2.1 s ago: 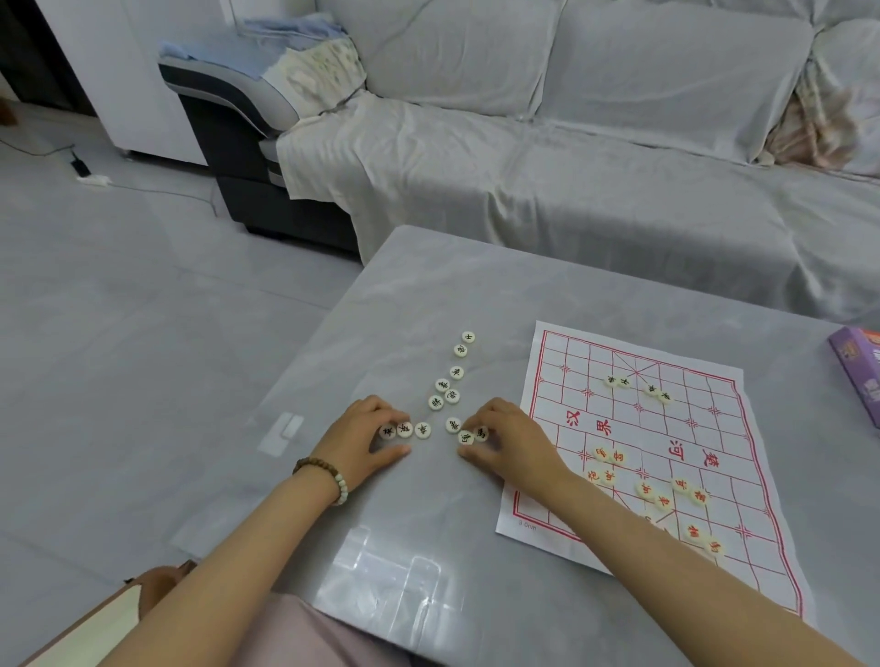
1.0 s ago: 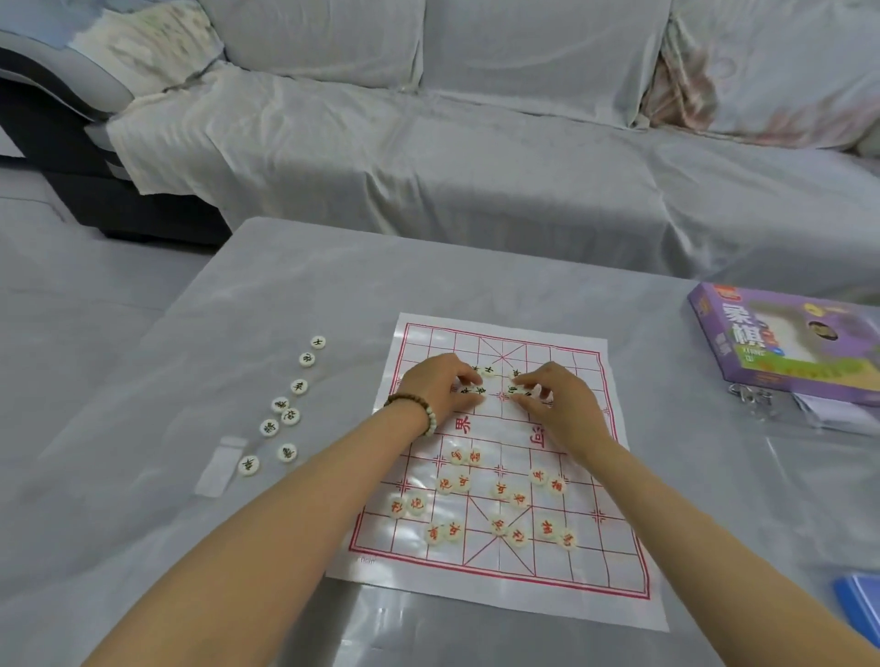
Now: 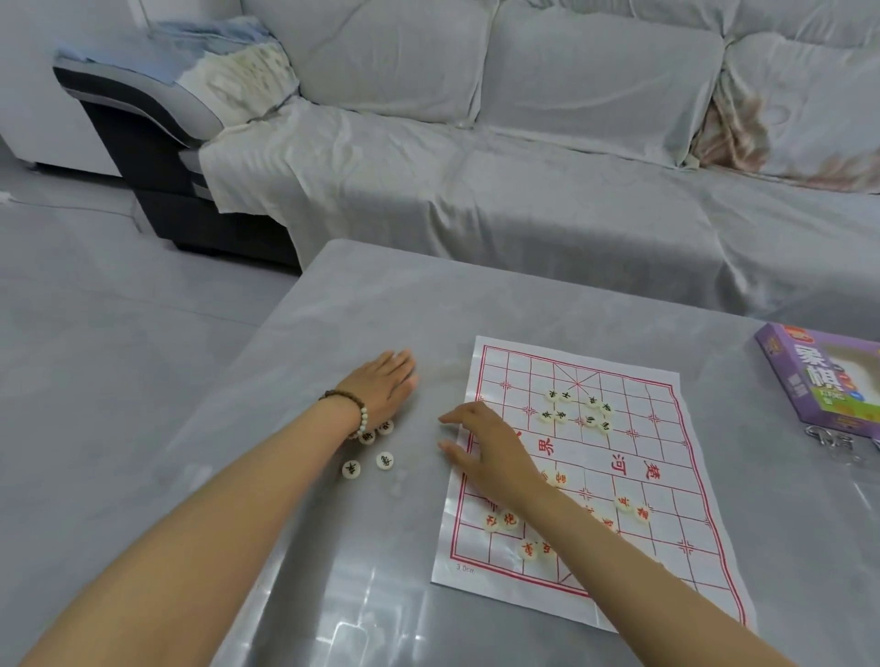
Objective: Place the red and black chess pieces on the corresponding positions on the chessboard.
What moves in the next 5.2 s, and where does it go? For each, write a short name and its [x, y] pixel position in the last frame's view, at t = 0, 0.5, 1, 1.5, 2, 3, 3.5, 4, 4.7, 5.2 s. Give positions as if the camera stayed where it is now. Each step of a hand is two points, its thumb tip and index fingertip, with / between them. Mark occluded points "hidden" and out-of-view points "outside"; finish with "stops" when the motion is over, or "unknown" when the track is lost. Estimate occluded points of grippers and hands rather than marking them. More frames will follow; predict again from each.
round chess piece, black character: [351, 469] [328, 490] [304, 512] [308, 504] [479, 408] [502, 408] [512, 408] stops
round chess piece, black character: [367, 437] [367, 437] [323, 497] [328, 496] [491, 408] [515, 407] [526, 407] stops
round chess piece, black character: [385, 461] [385, 461] [366, 488] [367, 499] [569, 423] [623, 432] stops
round chess piece, black character: [385, 428] [385, 452] [385, 478] [386, 497] [585, 428] [637, 440] stops
round chess piece, black character: [366, 435] [366, 435] [366, 435] [366, 435] hidden hidden hidden [301, 494] [514, 364] [521, 378]
round chess piece, black character: [377, 420] [377, 420] [377, 420] [377, 420] [377, 420] [337, 457] [314, 478] [318, 493] [528, 365] [535, 369]
round chess piece, black character: [381, 400] [381, 400] [381, 400] [381, 400] [381, 400] [362, 444] [352, 467] [360, 488] [632, 388] [630, 393]
round chess piece, black character: [398, 380] [398, 380] [398, 380] [398, 380] [398, 380] hidden hidden [379, 488] [646, 393] [642, 400]
left hand: [412, 377]/[412, 354] [336, 476]/[334, 422] [337, 522]/[340, 484] [329, 507]/[328, 491] [500, 414]/[495, 395] [388, 421]/[393, 396] [318, 484]/[325, 451] [329, 494]/[330, 481] [530, 369]/[527, 359] [528, 366]/[517, 349]
right hand: [442, 438]/[440, 416] [371, 456]/[373, 415] [371, 503]/[372, 471] [362, 506]/[358, 488] [566, 432]/[564, 414] [508, 414]/[506, 392] [353, 474]/[350, 435] [358, 493]/[352, 478] [625, 393]/[622, 381] [631, 400]/[633, 380]

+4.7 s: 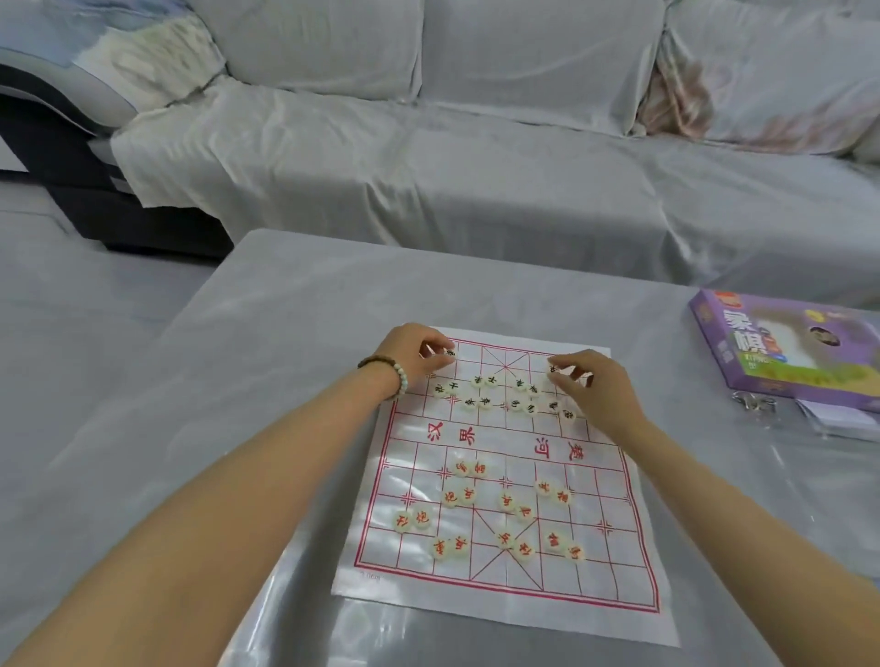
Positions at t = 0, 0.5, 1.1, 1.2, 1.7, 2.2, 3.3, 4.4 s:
round chess piece, black character: [433, 352] [434, 365] [434, 381] stops
round chess piece, black character: [447, 352] [452, 357] [448, 379] stops
round chess piece, black character: [555, 369] [554, 374] [551, 394] stops
round chess piece, black character: [571, 373] [567, 380] [563, 400] stops
round chess piece, red character: [505, 539] [505, 539] [505, 539] [505, 539] [505, 539] [498, 566] [635, 536] hidden
left hand: [451, 356]/[450, 346] [450, 353]/[441, 335] [442, 552]/[394, 457] [441, 567]/[392, 464] [439, 603]/[395, 482] [468, 609]/[434, 500] [563, 597]/[535, 511] [550, 599]/[538, 525]
right hand: [550, 374]/[548, 361] [557, 380]/[559, 360] [569, 540]/[574, 487] [569, 555]/[573, 497] [558, 575]/[567, 522] [494, 579]/[500, 551] [623, 535]/[630, 503] [562, 524]/[537, 493]

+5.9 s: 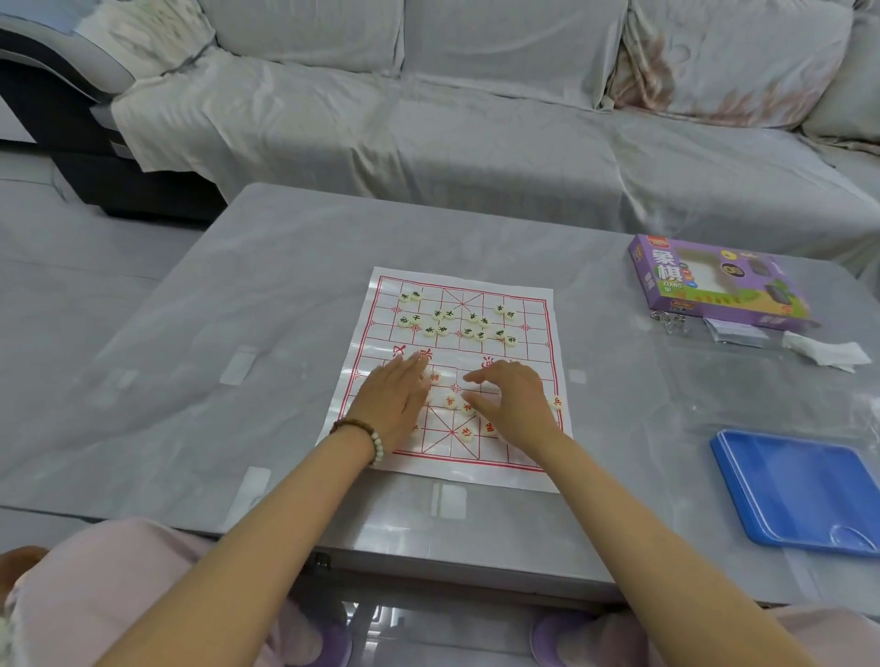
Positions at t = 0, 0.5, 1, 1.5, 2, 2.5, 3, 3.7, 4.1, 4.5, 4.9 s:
round chess piece, red character: [435, 377] [440, 379] [506, 395] stops
round chess piece, red character: [490, 428] [479, 436] [467, 445] [456, 454] [450, 459] stops
round chess piece, red character: [466, 432] [466, 432] [466, 432] [466, 432] [466, 432] [466, 432] [481, 446] [480, 465] stops
left hand: [427, 377]/[426, 352] [416, 399]/[409, 365] [412, 448]/[407, 397] [415, 447]/[406, 395] [415, 448]/[404, 397] [416, 450]/[406, 397] [460, 460]/[451, 415] [456, 463]/[458, 423] [456, 464]/[457, 424] [459, 463]/[459, 419] [489, 467]/[480, 439]
right hand: [463, 387]/[465, 370] [431, 378]/[436, 368] [443, 449]/[441, 437] [449, 456]/[460, 446] [447, 465]/[453, 445] [447, 459]/[458, 441] [483, 451]/[477, 435] [474, 470]/[483, 455] [477, 467]/[482, 454] [488, 430]/[503, 415] [505, 435]/[511, 421]

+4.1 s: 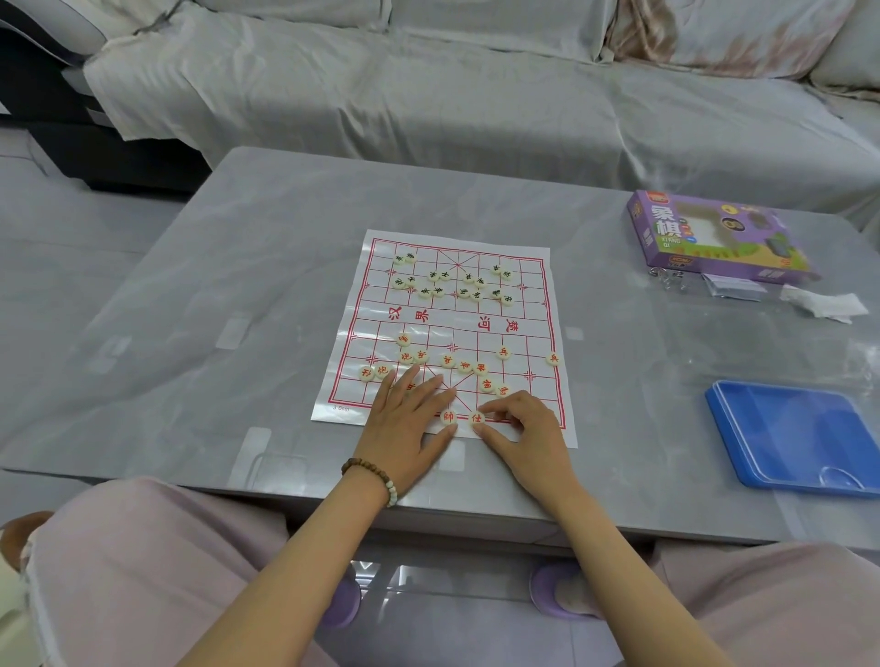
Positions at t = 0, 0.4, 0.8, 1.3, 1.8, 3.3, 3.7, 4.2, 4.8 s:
round chess piece, red character: [487, 384] [487, 384] [506, 386] [507, 422] stops
round chess piece, red character: [503, 391] [503, 391] [503, 391] [503, 391] [503, 391] [535, 424] stops
round chess piece, red character: [465, 367] [465, 367] [465, 367] [465, 367] [465, 367] [465, 367] [465, 367] [467, 362] [564, 423]
left hand: [454, 419]/[454, 382] [457, 418]/[456, 377] [487, 421]/[477, 395] [483, 418]/[479, 401] [485, 418]/[477, 403] [517, 419]/[509, 401] [501, 410]/[493, 387] [459, 403]/[447, 370] [557, 426]/[543, 384]
right hand: [475, 421]/[479, 409] [486, 386]/[500, 372] [502, 390]/[508, 376] [504, 426]/[506, 411] [505, 426]/[506, 407] [532, 429]/[534, 412] [519, 404]/[525, 384] [459, 361]/[465, 351] [561, 430]/[560, 408]

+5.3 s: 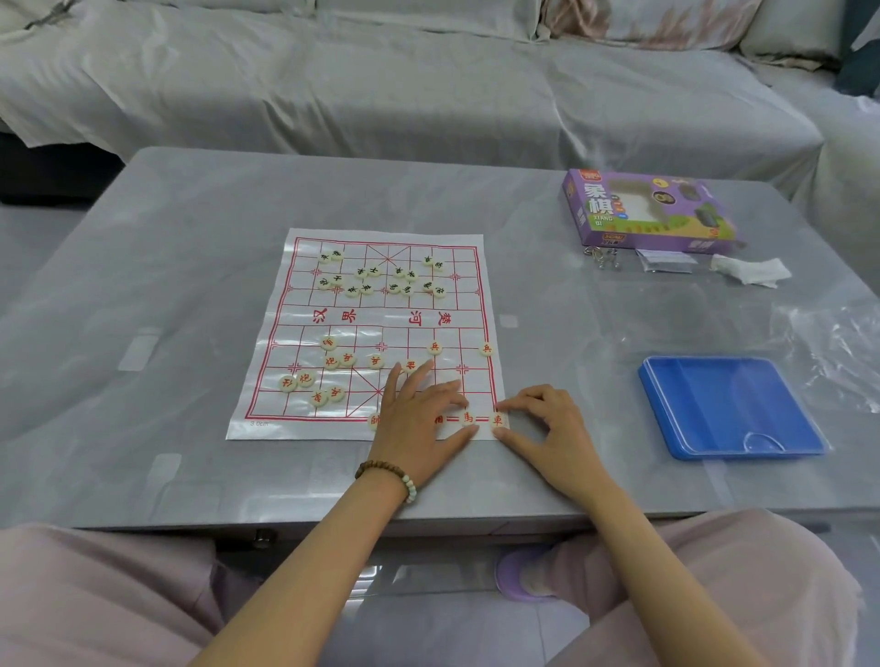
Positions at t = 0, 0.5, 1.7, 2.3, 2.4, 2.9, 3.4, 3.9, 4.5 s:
round chess piece, red character: [348, 359] [348, 359] [348, 359] [348, 359] [348, 359] [348, 358] [349, 329] [332, 342] [328, 343]
left hand: [482, 417]/[470, 397] [481, 418]/[471, 398] [329, 380]/[325, 344] [317, 374]/[319, 342] [314, 359]/[309, 332] [319, 351]/[327, 323] [296, 378]/[319, 343] [250, 352]/[270, 326] [253, 351]/[270, 326]
right hand: [496, 429]/[496, 407] [493, 424]/[495, 400] [371, 355]/[377, 339] [371, 347]/[380, 332] [373, 346]/[379, 332] [341, 361]/[340, 339] [340, 328]/[346, 316] [332, 345]/[327, 330] [317, 344]/[327, 333]

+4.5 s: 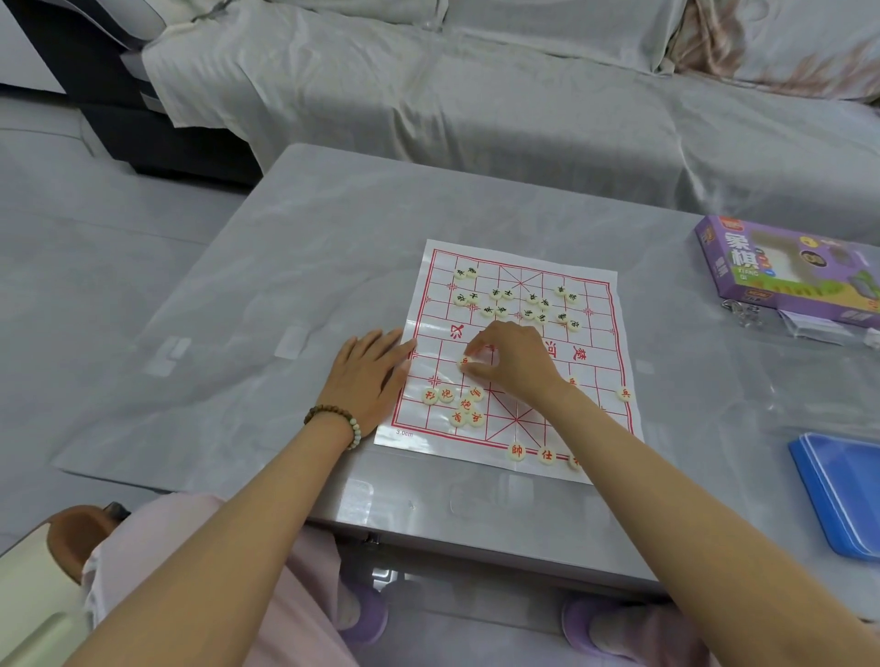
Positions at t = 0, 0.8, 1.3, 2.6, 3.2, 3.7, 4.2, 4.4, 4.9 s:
round chess piece, red character: hidden hidden [453, 359] [414, 352] stops
round chess piece, red character: [476, 418] [476, 418] [476, 418] [476, 418] [476, 418] [466, 429] [484, 444] stops
left hand: [407, 360]/[410, 335] [406, 360]/[410, 336] [398, 352]/[403, 330] [387, 345]/[392, 331] [441, 402]/[430, 374] [477, 434]/[476, 413] [500, 449]/[487, 422] [495, 441]/[490, 418] [491, 442]/[486, 418]
right hand: [458, 361]/[464, 351] [467, 416]/[479, 400] [446, 359]/[450, 347] [408, 351]/[411, 339] [483, 380]/[485, 367] [534, 417]/[534, 406] [528, 458]/[533, 434] [522, 463]/[532, 435] [524, 464]/[533, 436]

